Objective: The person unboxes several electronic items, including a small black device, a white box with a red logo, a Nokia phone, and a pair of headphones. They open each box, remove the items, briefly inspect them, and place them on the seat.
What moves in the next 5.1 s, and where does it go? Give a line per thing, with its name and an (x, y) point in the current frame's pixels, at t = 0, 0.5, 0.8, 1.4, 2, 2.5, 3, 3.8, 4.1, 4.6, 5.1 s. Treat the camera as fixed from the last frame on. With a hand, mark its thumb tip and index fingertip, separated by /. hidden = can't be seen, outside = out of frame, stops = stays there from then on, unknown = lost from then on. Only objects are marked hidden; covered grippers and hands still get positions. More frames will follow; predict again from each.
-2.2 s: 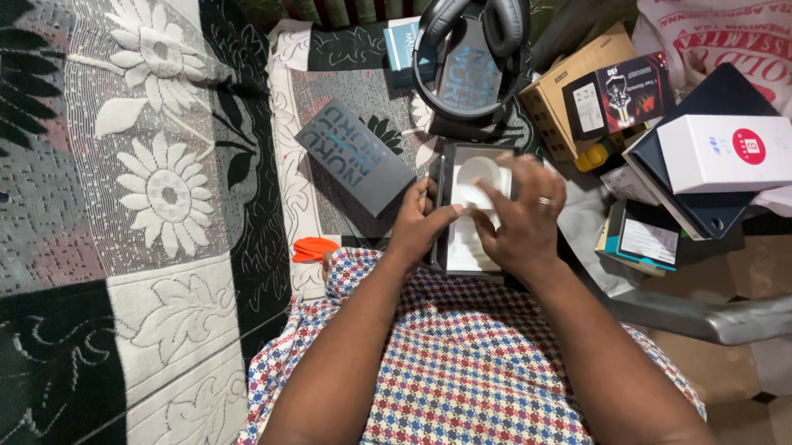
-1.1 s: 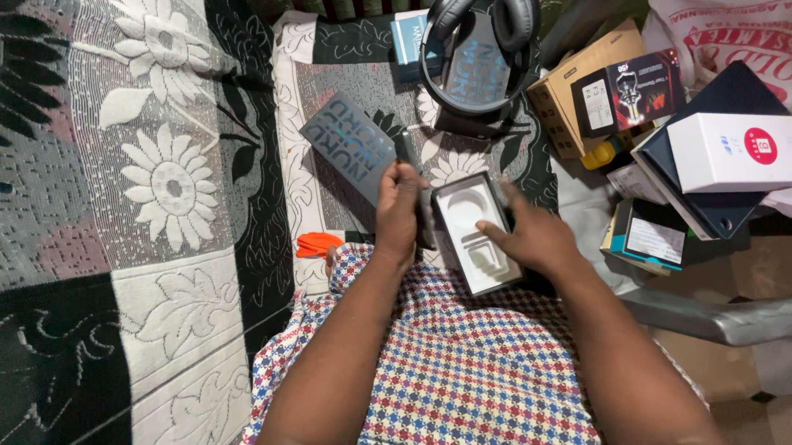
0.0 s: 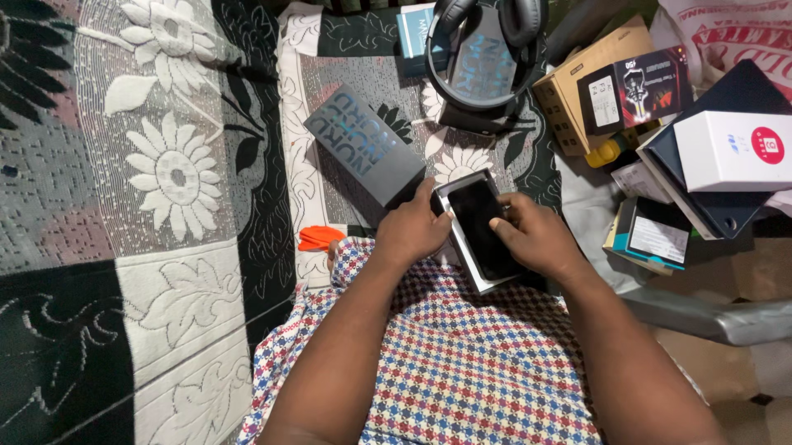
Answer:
black phone box base with white insert: (476, 237) (476, 237) (476, 237) (476, 237) (476, 237) (471, 234) (470, 233) (486, 215) (488, 215) (490, 215) (494, 213)
grey NORD box lid: (364, 151) (364, 151) (364, 151) (364, 151) (369, 146) (353, 142) (355, 138) (404, 115) (401, 103) (388, 127) (397, 119)
black smartphone: (484, 229) (468, 194) (390, 161) (295, 167) (314, 189) stops
left hand: (449, 216)/(425, 177) (487, 205)/(455, 162) (406, 162)/(383, 135) (282, 170)/(265, 158) (430, 178)/(348, 138) (413, 170)/(346, 132) (426, 168)/(345, 135) (321, 168)/(362, 142) (330, 174)/(380, 147) stops
right hand: (497, 223)/(503, 200) (497, 208)/(491, 184) (503, 199)/(496, 180) (540, 174)/(538, 158) (531, 181)/(530, 160) (476, 239)/(495, 171) (478, 234)/(495, 180) (492, 218)/(510, 180) (494, 208)/(507, 181) (498, 211)/(505, 182) (523, 197)/(512, 186)

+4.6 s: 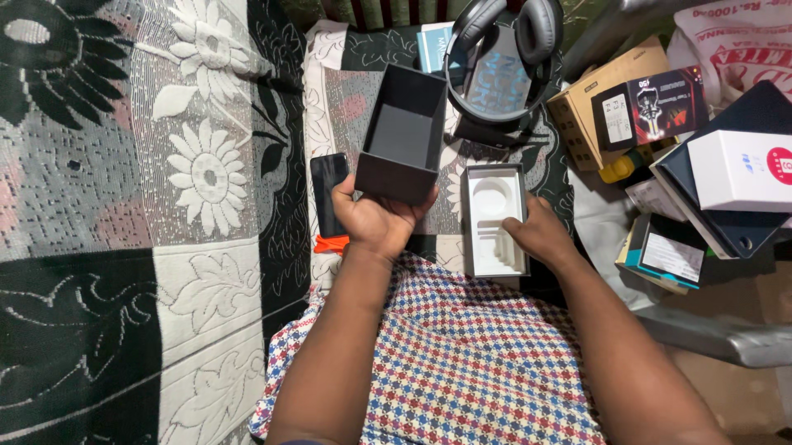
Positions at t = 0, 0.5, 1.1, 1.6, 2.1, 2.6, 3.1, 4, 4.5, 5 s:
black phone box base with white insert: (496, 221) (500, 220) (539, 189) (534, 193) (534, 194) (546, 194) (555, 183) hidden hidden hidden
grey NORD box lid: (402, 133) (410, 127) (425, 119) (499, 164) (498, 166) (510, 169) (518, 175) (500, 186) (496, 175) (519, 159)
left hand: (351, 174)/(395, 150) (351, 173)/(399, 153) (361, 167)/(398, 157) (469, 215)/(456, 163) (461, 209)/(452, 162) (474, 218)/(462, 169) (483, 233)/(472, 174) (481, 206)/(458, 185) (482, 201)/(442, 170) (478, 207)/(443, 171)
right hand: (506, 221)/(513, 193) (530, 208)/(521, 198) (579, 193)/(546, 170) (538, 189)/(557, 161) (551, 183)/(535, 169) (561, 181)/(520, 173) (557, 179)/(518, 173) (539, 193)/(512, 186) (514, 206)/(501, 182) (540, 198)/(517, 177)

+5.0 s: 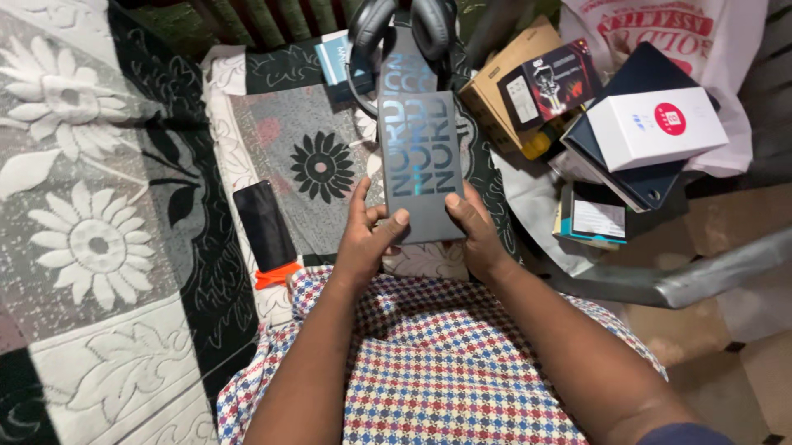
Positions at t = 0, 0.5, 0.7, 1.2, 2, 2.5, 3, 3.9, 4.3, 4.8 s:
grey NORD box lid: (421, 167) (447, 145) (474, 135) (431, 172) (531, 228) (546, 210) (554, 193) (595, 76) (603, 76) (583, 72)
left hand: (400, 217)/(364, 185) (382, 214)/(376, 178) (386, 209)/(383, 178) (426, 225)/(400, 186) (465, 262)/(443, 229) (466, 274)/(442, 232) (457, 277)/(435, 234) (461, 279)/(445, 236) (460, 280)/(443, 236) (447, 270)/(429, 244)
right hand: (453, 199)/(433, 179) (472, 191)/(453, 180) (475, 193)/(461, 183) (476, 217)/(464, 184) (559, 261)/(537, 261) (589, 235)/(567, 243) (590, 239)/(556, 230) (595, 89)/(565, 99) (606, 97)/(576, 104) (490, 170)/(499, 157)

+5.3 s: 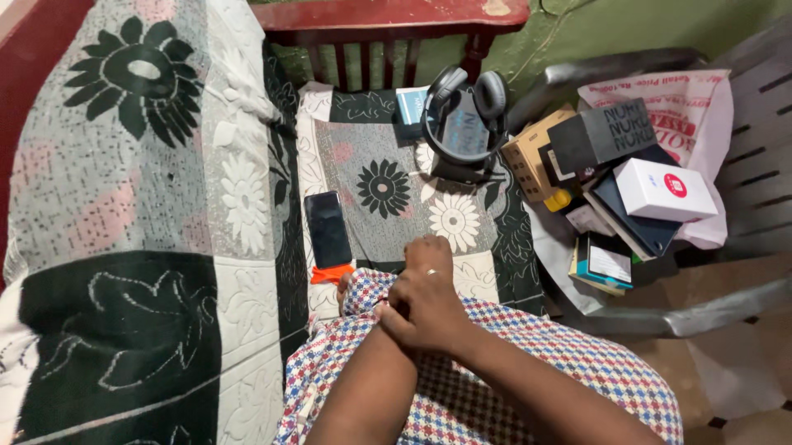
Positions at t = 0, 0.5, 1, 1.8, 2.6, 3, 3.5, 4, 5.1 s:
black and grey headphones: (465, 114) (465, 114) (466, 117) (503, 231) (469, 199) (488, 225) (492, 229) (480, 232) (469, 230)
left hand: (439, 260)/(436, 251) (453, 248)/(452, 243) (450, 249)/(443, 245) (471, 237)/(456, 193) (440, 211)/(436, 194) (408, 222)/(463, 215) (428, 243)/(458, 227) (422, 231)/(461, 212) (458, 220)/(460, 207)
right hand: (374, 321)/(395, 316) (353, 344)/(381, 334) (443, 186)/(448, 164) (577, 193)/(551, 201) (531, 228)/(506, 210) (582, 254)/(517, 223) (565, 269)/(532, 236) (553, 251)/(509, 224) (533, 215)/(494, 214)

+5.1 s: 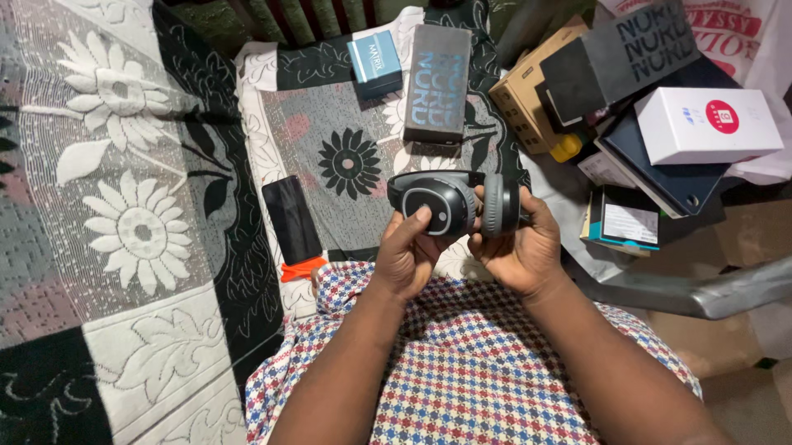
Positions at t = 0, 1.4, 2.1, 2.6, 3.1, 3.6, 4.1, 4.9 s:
black and grey headphones: (458, 203) (481, 172) (486, 220) (482, 229) (486, 189) (448, 180) (444, 191) (442, 197)
left hand: (426, 209)/(433, 186) (468, 231)/(423, 175) (484, 329)/(489, 256) (495, 335)/(487, 266) (484, 288)/(467, 225) (432, 199)/(400, 177) (432, 207)/(408, 179) (426, 206)/(406, 173)
right hand: (526, 187)/(479, 189) (531, 201)/(506, 172) (531, 212)/(484, 193) (523, 219)/(480, 194) (532, 198)/(495, 178) (451, 268)/(496, 197) (429, 284)/(467, 222) (423, 293)/(455, 231)

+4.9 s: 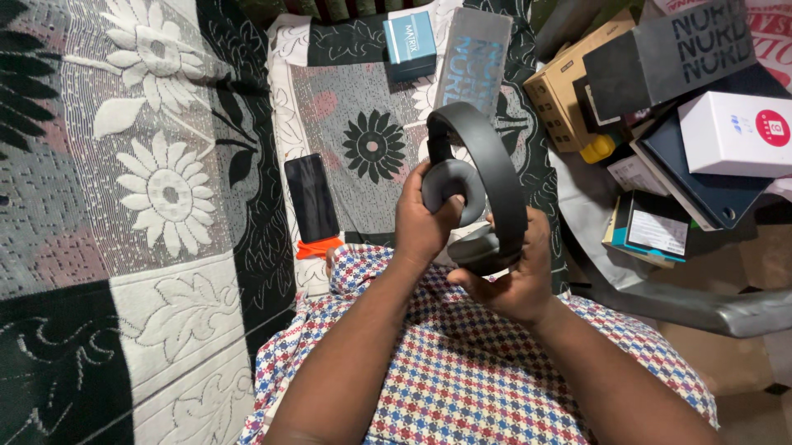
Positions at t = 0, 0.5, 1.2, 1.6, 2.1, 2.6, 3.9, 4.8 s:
black and grey headphones: (475, 189) (504, 178) (508, 166) (506, 167) (491, 164) (486, 172) (494, 159) (488, 171)
left hand: (456, 198)/(438, 163) (417, 180)/(460, 172) (446, 194)/(455, 168) (452, 202)/(455, 172) (434, 180)/(445, 174) (445, 194)/(444, 182) (432, 185)/(448, 174) (472, 218)/(453, 185)
right hand: (449, 284)/(489, 224) (517, 261)/(540, 199) (537, 211)/(538, 175) (532, 211)/(532, 179) (537, 198)/(527, 177) (518, 205)/(514, 187) (547, 192)/(532, 170) (532, 196)/(576, 149)

